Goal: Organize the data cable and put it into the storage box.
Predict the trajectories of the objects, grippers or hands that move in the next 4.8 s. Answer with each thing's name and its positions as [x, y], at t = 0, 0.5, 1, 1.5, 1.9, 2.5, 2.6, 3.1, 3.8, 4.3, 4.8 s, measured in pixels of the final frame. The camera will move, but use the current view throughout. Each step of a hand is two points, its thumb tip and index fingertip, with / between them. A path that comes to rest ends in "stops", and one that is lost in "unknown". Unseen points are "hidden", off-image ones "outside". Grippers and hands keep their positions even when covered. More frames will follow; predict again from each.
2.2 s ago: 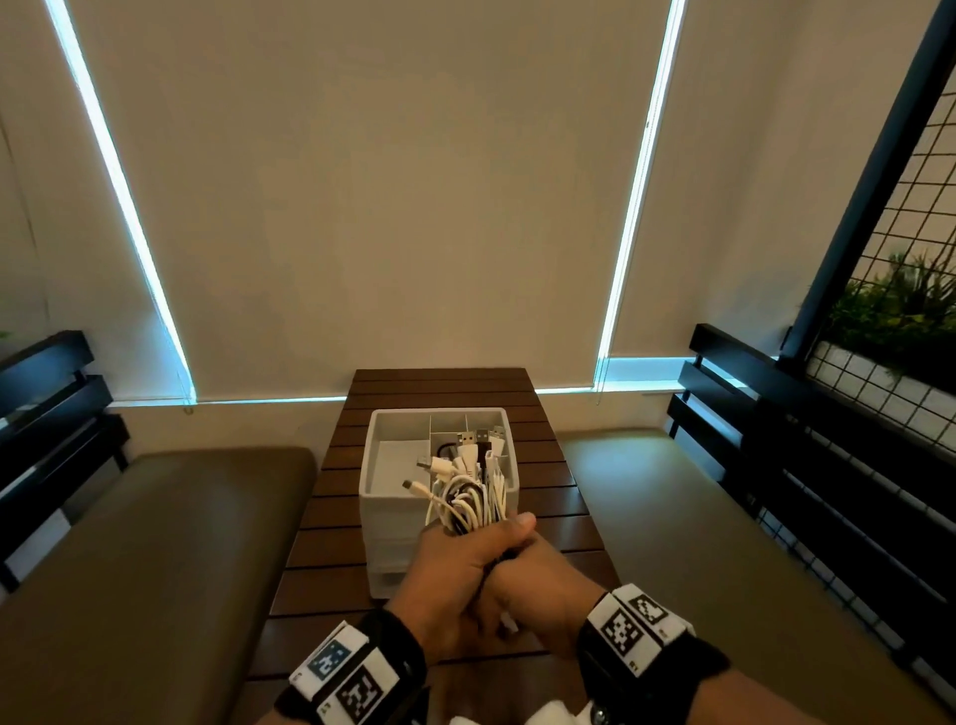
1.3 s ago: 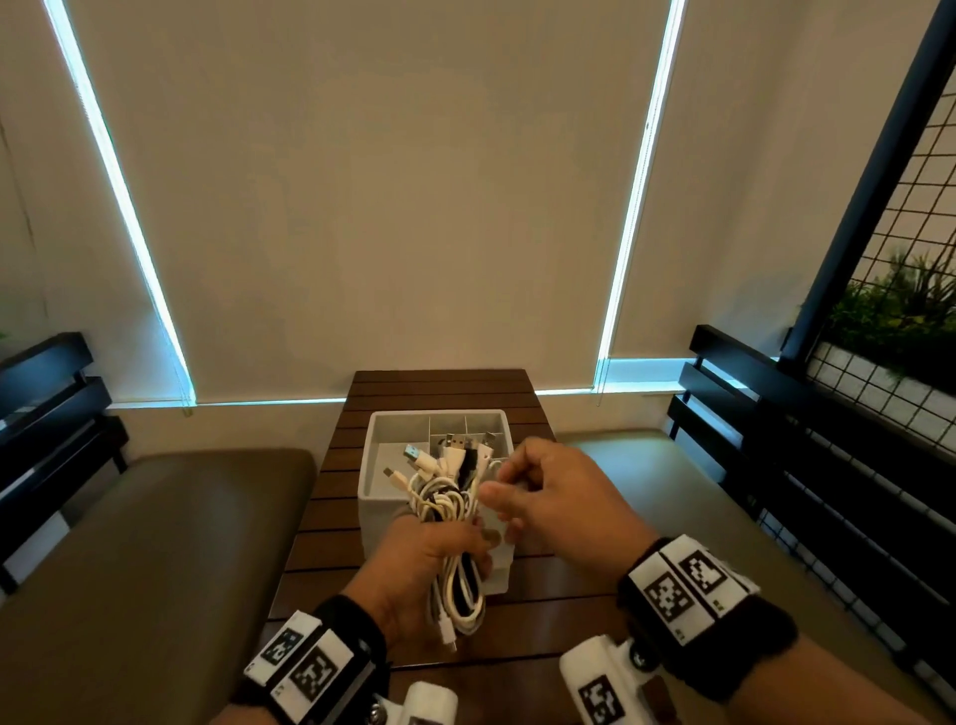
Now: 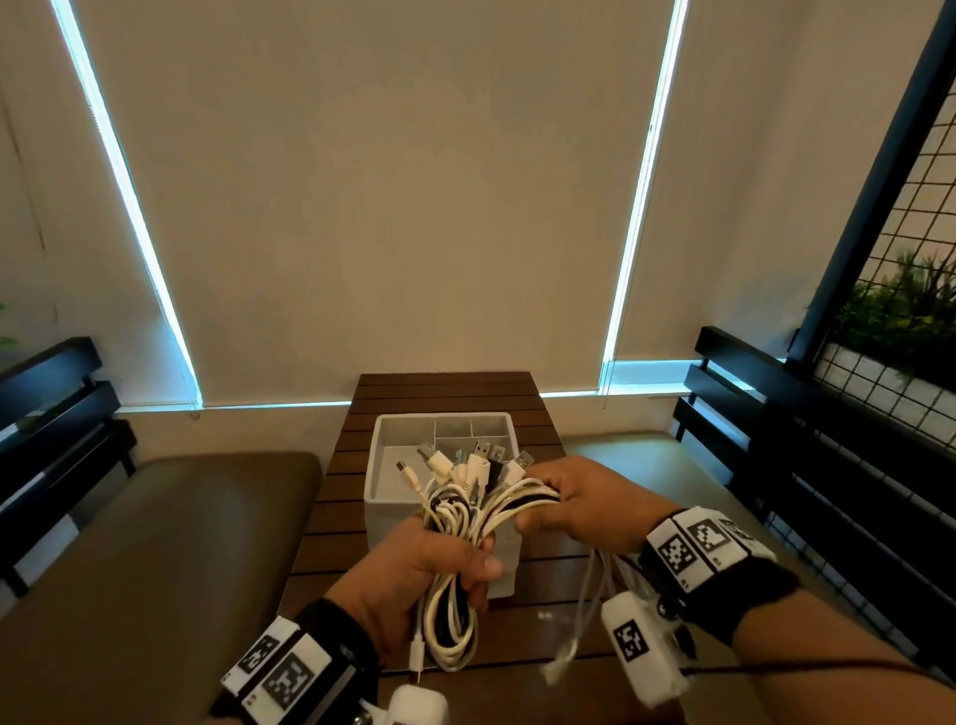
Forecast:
bundle of white and black data cables: [460, 546] [465, 532] [475, 532] [472, 544] [474, 545] [475, 549] [473, 549] [469, 516] [455, 509] [452, 507] [420, 495]
left hand: [503, 579]/[490, 565] [508, 552]/[483, 559] [518, 534]/[516, 515] [501, 562]/[508, 543] [516, 577]/[526, 545] [518, 568]/[516, 536] [520, 580]/[518, 546] [519, 524]/[517, 512] [501, 524]/[492, 506] [502, 526]/[484, 513] [451, 483]/[450, 494]
right hand: [502, 516]/[507, 511] [534, 478]/[502, 497] [517, 486]/[485, 502] [492, 510]/[498, 559] [486, 538]/[515, 546] [506, 529]/[517, 496] [505, 530]/[514, 505] [515, 497]/[481, 488] [452, 617]/[429, 580] [443, 610]/[434, 557] [460, 583]/[467, 590]

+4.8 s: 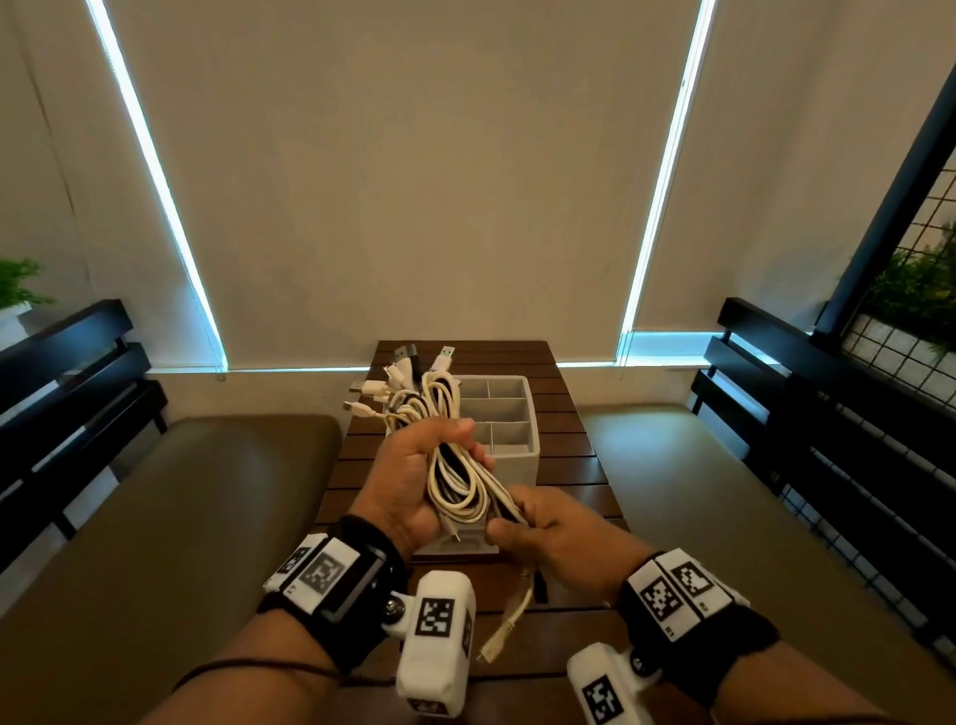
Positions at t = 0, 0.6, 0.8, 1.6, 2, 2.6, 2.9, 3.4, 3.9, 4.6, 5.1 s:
bundle of white and black data cables: [441, 441] [435, 456] [432, 451] [454, 488] [473, 496] [464, 503] [471, 516] [485, 519] [498, 522] [467, 514] [465, 508]
left hand: [471, 430]/[470, 440] [473, 464]/[463, 471] [462, 460]/[459, 449] [496, 501]/[494, 511] [505, 515]/[519, 485] [497, 516]/[497, 511] [497, 542]/[503, 520] [511, 542]/[515, 524] [525, 549]/[529, 519] [490, 533]/[499, 517] [489, 532]/[501, 510]
right hand: [478, 523]/[485, 531] [467, 557]/[459, 541] [473, 537]/[461, 534] [505, 457]/[532, 433] [502, 477]/[482, 475] [490, 489]/[476, 497] [497, 497]/[476, 489] [495, 498]/[475, 491] [521, 463]/[476, 481] [504, 451]/[487, 475] [501, 492]/[505, 479]

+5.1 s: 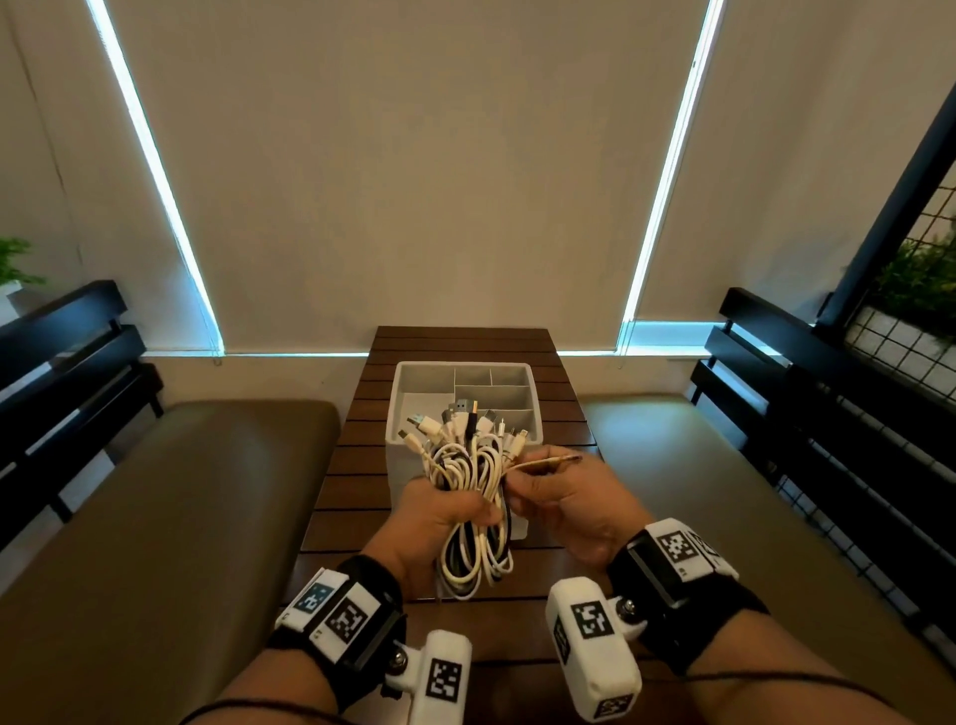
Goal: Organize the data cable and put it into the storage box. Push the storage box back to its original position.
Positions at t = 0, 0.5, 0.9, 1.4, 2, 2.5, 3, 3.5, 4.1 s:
bundle of white and black data cables: [471, 496] [468, 508] [448, 495] [451, 494] [457, 506] [464, 512] [405, 494] [365, 515] [400, 586]
white storage box with compartments and drawers: [463, 435] [463, 435] [463, 435] [463, 435] [463, 435] [463, 435] [463, 435] [464, 433] [460, 491]
clear plastic drawer: hidden hidden hidden hidden hidden hidden [465, 470] [465, 470] [454, 554]
left hand: [495, 521]/[508, 498] [496, 525]/[505, 509] [478, 519]/[487, 511] [484, 521]/[482, 508] [485, 524]/[486, 498] [491, 540]/[492, 512] [439, 510]/[432, 500] [402, 514]/[395, 509] [432, 565]/[435, 566]
right hand: [507, 481]/[512, 467] [492, 484]/[501, 498] [481, 511]/[474, 514] [496, 490]/[508, 476] [491, 475]/[496, 454] [495, 486]/[500, 464] [503, 432]/[520, 415] [508, 395]/[519, 412] [538, 493]/[537, 485]

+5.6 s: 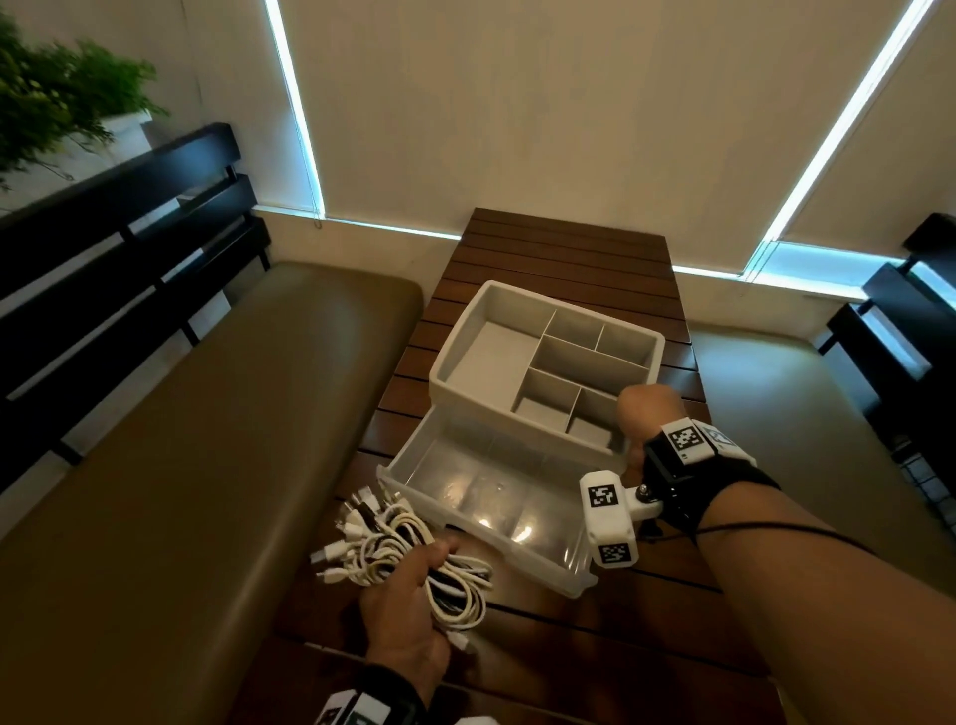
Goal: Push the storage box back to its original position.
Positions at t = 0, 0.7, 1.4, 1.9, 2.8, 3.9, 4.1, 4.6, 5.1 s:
bundle of white and black data cables: [406, 561] [507, 500] [514, 483] [495, 475] [507, 473] [512, 452] [513, 451] stops
clear plastic drawer: [493, 496] [493, 496] [493, 496] [493, 496] [519, 494] [525, 451] [524, 450] [523, 446] [537, 440]
left hand: [455, 551]/[452, 536] [488, 513]/[478, 493] [500, 518]/[520, 468] [474, 584]/[499, 502] [480, 523]/[493, 504] [468, 447]/[472, 435] [479, 431]/[477, 434] [462, 466]/[439, 407] [457, 450]/[448, 395]
right hand: [631, 423]/[631, 415] [630, 417]/[628, 415] [506, 497]/[538, 427] [508, 487]/[538, 432] [525, 469]/[534, 420] [540, 477]/[540, 415] [541, 476]/[539, 413] [554, 462]/[543, 413] [599, 490]/[625, 437]

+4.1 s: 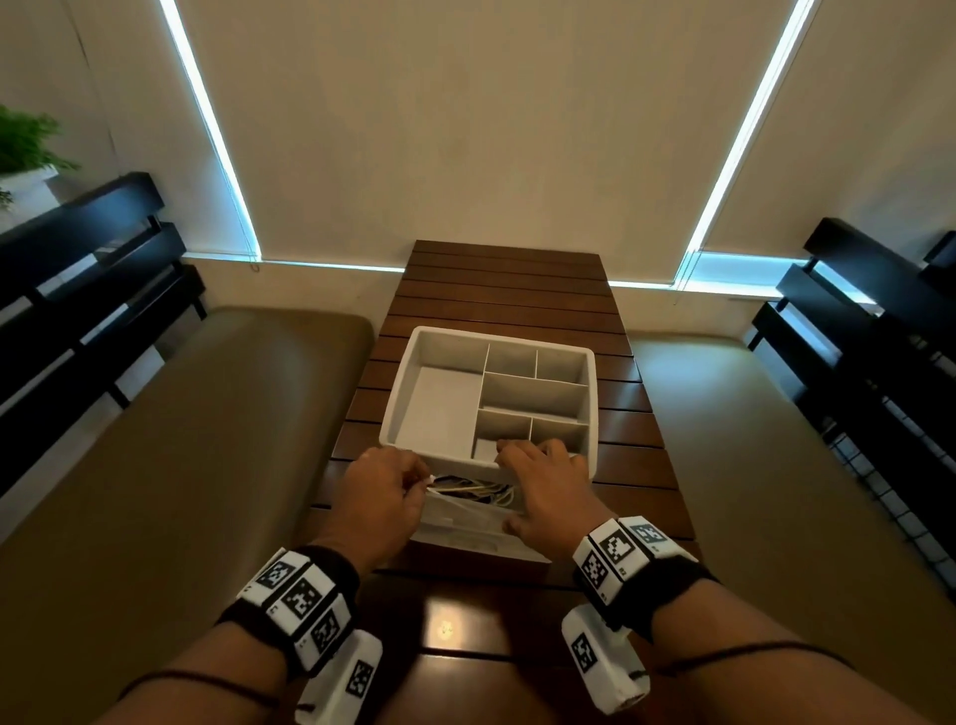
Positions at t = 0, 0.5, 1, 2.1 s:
white storage box with compartments and drawers: [490, 423] [491, 425] [490, 431] [500, 397]
clear plastic drawer: [469, 505] [466, 502] [484, 498] [497, 443]
left hand: [431, 478]/[430, 481] [417, 516]/[388, 459] [412, 499]/[397, 443] [418, 408]/[419, 394]
right hand: [498, 515]/[490, 451] [509, 500]/[494, 450] [557, 522]/[576, 465] [588, 411]/[576, 404]

